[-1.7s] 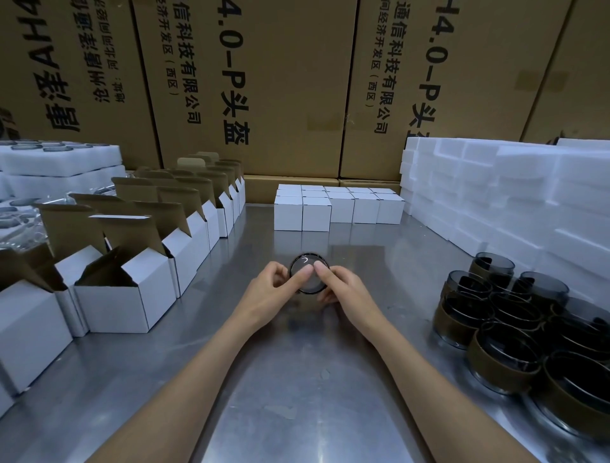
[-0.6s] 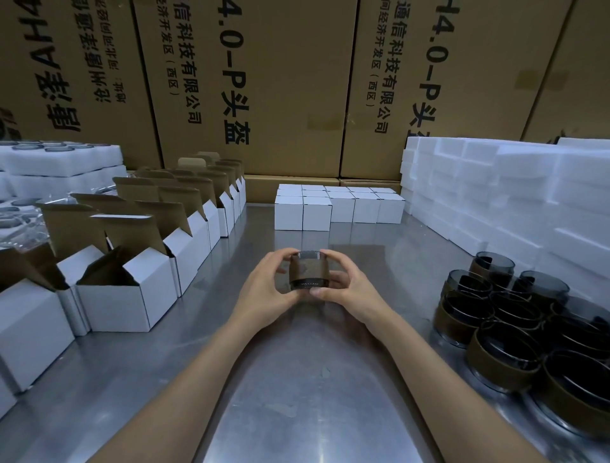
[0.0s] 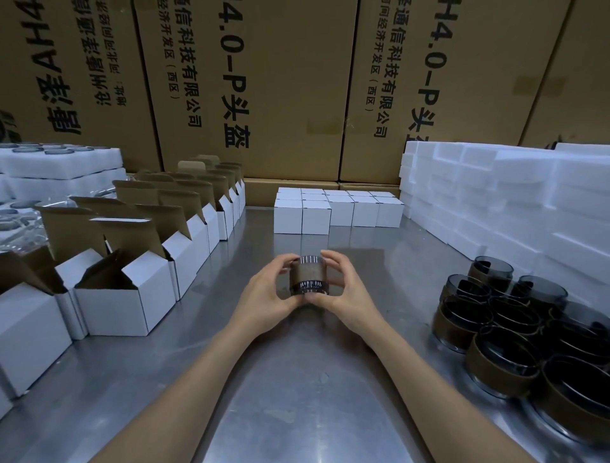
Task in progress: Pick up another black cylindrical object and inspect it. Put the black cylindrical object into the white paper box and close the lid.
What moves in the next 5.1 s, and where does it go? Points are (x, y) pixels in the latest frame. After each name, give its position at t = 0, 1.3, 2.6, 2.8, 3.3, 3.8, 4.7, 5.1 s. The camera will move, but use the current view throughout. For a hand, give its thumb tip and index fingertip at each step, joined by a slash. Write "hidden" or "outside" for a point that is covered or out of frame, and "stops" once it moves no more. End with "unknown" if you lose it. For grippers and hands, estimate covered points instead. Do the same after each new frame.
black glass cup with brown band: (308, 275) (307, 275) (313, 288) (312, 289) (310, 291) (314, 290) (316, 296) (311, 295)
white paper box: (123, 294) (123, 294) (123, 294) (123, 294) (123, 294) (131, 289) (266, 267) (267, 280)
left hand: (310, 295)/(301, 256) (308, 297)/(300, 254) (291, 281)/(297, 270) (292, 296)/(300, 278) (202, 293)/(184, 256) (170, 304)/(157, 269) (282, 255)/(283, 241) (263, 257)/(243, 235)
right hand: (305, 296)/(319, 254) (302, 297)/(312, 253) (318, 306)/(319, 277) (309, 311)/(316, 282) (303, 301)/(319, 279) (305, 299)/(317, 273) (302, 299)/(304, 278) (298, 282)/(303, 257)

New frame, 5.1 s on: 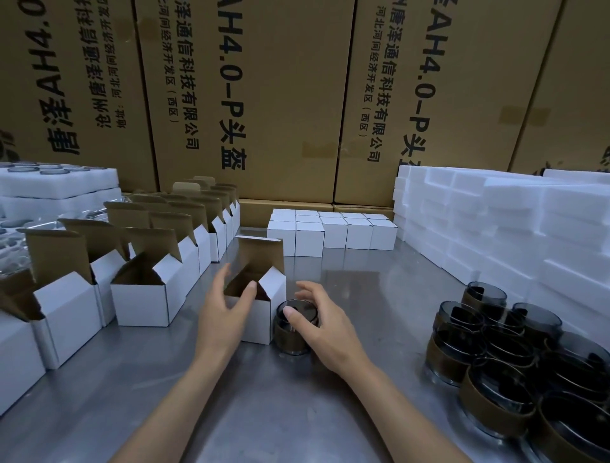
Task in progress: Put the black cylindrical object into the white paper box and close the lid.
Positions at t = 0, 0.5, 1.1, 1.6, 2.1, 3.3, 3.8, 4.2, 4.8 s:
black glass cup with brown band: (294, 327) (303, 334) (303, 334) (303, 334) (303, 334) (272, 271) (277, 294) (273, 305) hidden
white paper box: (255, 305) (269, 314) (268, 317) (268, 318) (271, 319) (271, 324) (276, 324) (276, 324) (283, 324)
left hand: (252, 281)/(232, 258) (243, 277)/(246, 278) (233, 279)/(254, 275) (237, 289)/(252, 270) (250, 294)/(250, 278) (264, 294)/(269, 268) (258, 301)/(271, 268) (253, 277)/(271, 264) (262, 292)/(283, 291)
right hand: (286, 309)/(292, 281) (271, 297)/(290, 290) (312, 291)/(317, 317) (312, 287)/(311, 315) (333, 285)/(328, 314) (277, 284)/(276, 284) (281, 302)/(279, 305) (291, 290)/(276, 293) (300, 300)/(292, 291)

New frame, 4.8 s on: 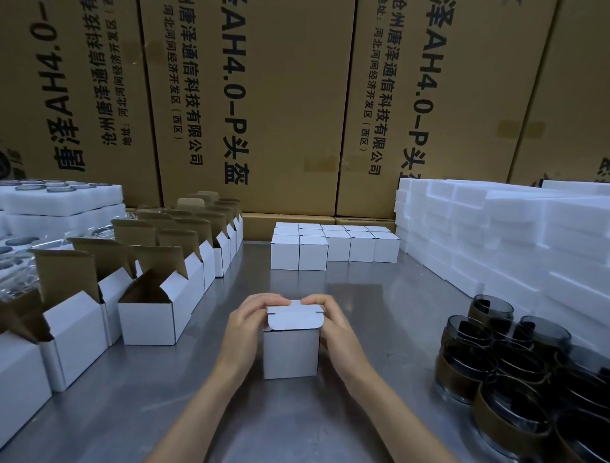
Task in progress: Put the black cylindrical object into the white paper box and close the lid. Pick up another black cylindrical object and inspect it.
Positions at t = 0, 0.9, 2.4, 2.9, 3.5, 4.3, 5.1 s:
white paper box: (292, 342) (291, 341) (292, 329) (344, 282) (343, 256) stops
left hand: (270, 309)/(290, 308) (291, 312)/(292, 302) (274, 301)/(285, 294) (277, 284)/(266, 269) (284, 265)/(277, 248) (287, 269)/(275, 248) (285, 320)/(287, 304)
right hand: (307, 316)/(300, 308) (302, 309)/(300, 305) (296, 316)/(293, 301) (344, 286)/(357, 266) (355, 263)/(359, 256) (353, 261)/(363, 261) (366, 315)/(367, 299)

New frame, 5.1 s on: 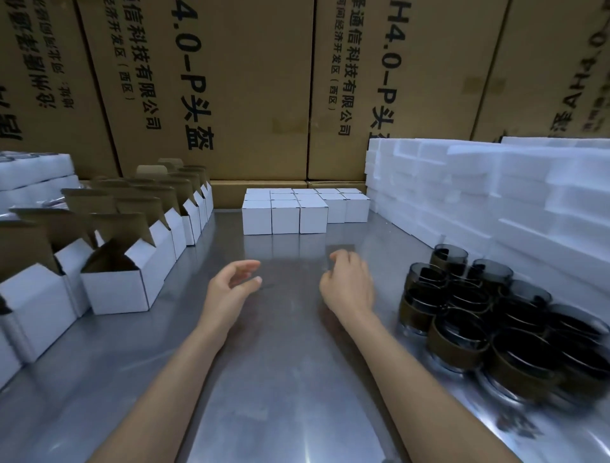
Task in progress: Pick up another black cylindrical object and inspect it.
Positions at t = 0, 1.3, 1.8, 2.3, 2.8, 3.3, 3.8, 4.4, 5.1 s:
black glass cup with brown band: (425, 279) (293, 285) (290, 288) (291, 288) (289, 283) (292, 280) stops
left hand: (258, 279)/(259, 264) (277, 298)/(274, 275) (294, 313)/(286, 270) (287, 310)/(288, 269) (287, 309)/(289, 263) (298, 286)/(279, 279) (290, 301)/(278, 266) (295, 303)/(279, 264) (291, 300)/(278, 261)
right hand: (336, 269)/(337, 255) (325, 255)/(317, 236) (289, 308)/(292, 279) (283, 311)/(289, 271) (282, 309)/(289, 269) (295, 281)/(292, 273) (293, 301)/(297, 267) (294, 303)/(306, 265) (283, 301)/(294, 250)

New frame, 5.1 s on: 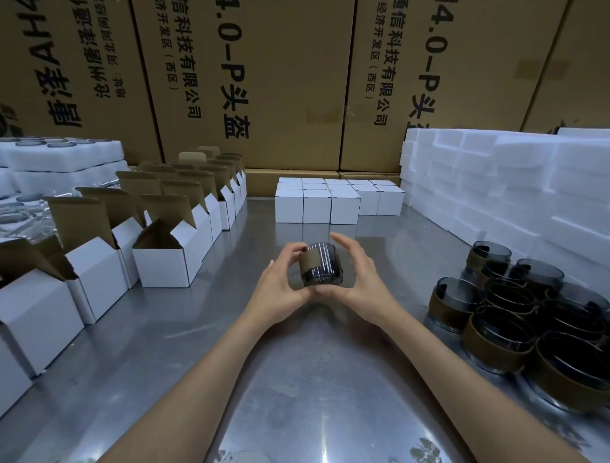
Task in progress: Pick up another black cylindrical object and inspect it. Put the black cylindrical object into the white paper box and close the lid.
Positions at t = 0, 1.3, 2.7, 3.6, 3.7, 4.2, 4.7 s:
black glass cup with brown band: (320, 264) (320, 270) (313, 293) (317, 302) (317, 302) (317, 302) (317, 308)
white paper box: (168, 256) (168, 256) (235, 247) (296, 266) (297, 267) (299, 273) (296, 274)
left hand: (322, 287)/(312, 248) (319, 290)/(310, 255) (261, 244)/(250, 225) (278, 242)/(270, 222) (272, 248)/(265, 221) (274, 253)/(281, 231) (275, 256)/(283, 232)
right hand: (315, 287)/(328, 238) (308, 291)/(319, 245) (313, 275)/(316, 263) (307, 266)/(301, 240) (310, 263)/(309, 237) (330, 251)/(319, 247) (303, 285)/(322, 291)

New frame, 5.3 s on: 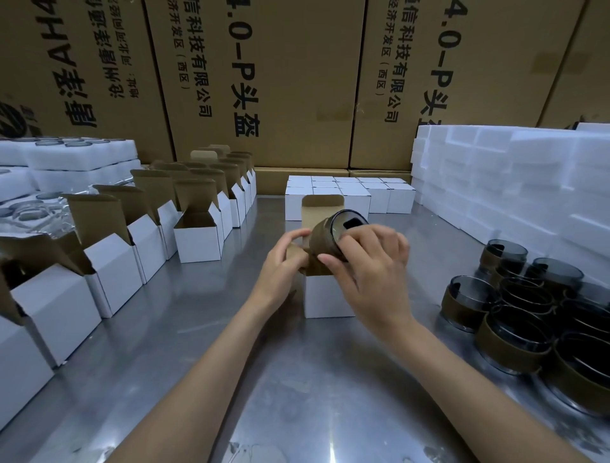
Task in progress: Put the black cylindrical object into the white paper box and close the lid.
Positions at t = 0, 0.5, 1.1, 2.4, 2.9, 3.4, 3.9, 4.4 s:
black glass cup with brown band: (338, 237) (324, 267) (330, 271) hidden hidden hidden hidden hidden
white paper box: (327, 286) (324, 290) (331, 291) (325, 290) (334, 269) (377, 234) (390, 210) (383, 205)
left hand: (308, 251)/(317, 231) (303, 256)/(316, 234) (285, 236)/(296, 221) (319, 265)/(322, 260) (296, 236)/(319, 232) (303, 226)/(310, 226) (298, 214)/(278, 200) (301, 214)/(299, 200)
right hand: (327, 246)/(341, 250) (319, 258)/(332, 276) (352, 248)/(348, 235) (339, 266)/(331, 258) (316, 276)/(338, 246) (363, 232)/(383, 217) (384, 207)/(397, 196) (373, 200)/(396, 192)

